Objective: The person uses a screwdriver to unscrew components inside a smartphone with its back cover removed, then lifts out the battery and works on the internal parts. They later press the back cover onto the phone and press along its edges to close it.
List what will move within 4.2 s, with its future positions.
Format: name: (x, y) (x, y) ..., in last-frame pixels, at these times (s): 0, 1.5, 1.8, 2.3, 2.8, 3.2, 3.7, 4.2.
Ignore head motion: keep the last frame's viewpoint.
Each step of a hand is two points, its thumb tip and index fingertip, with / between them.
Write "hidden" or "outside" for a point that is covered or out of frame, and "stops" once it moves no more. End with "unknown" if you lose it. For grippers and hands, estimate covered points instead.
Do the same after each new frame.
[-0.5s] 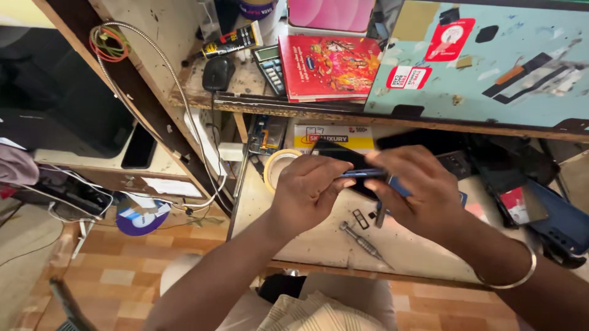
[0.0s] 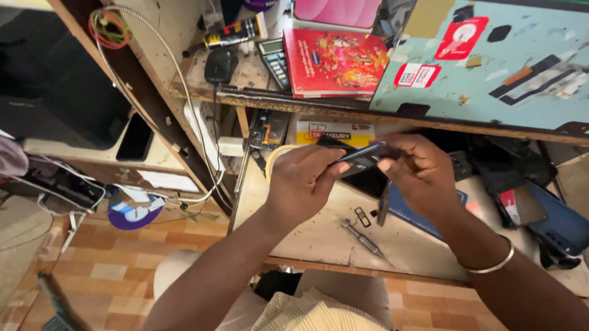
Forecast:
black phone battery with printed label: (362, 159) (355, 172) (362, 164) (359, 160) (363, 169) (359, 170) (364, 170) (368, 173)
left hand: (347, 163)/(342, 152) (350, 175)/(346, 163) (341, 164)/(338, 144) (344, 171)/(337, 152) (347, 180)/(343, 170) (352, 179)/(346, 166) (351, 180)/(347, 164) (352, 182)/(350, 169)
right hand: (381, 163)/(383, 140) (373, 184)/(369, 176) (385, 166)/(394, 143) (373, 171)/(371, 158) (378, 173)/(378, 161) (382, 168)/(379, 154) (382, 172)/(388, 155) (385, 177)/(397, 170)

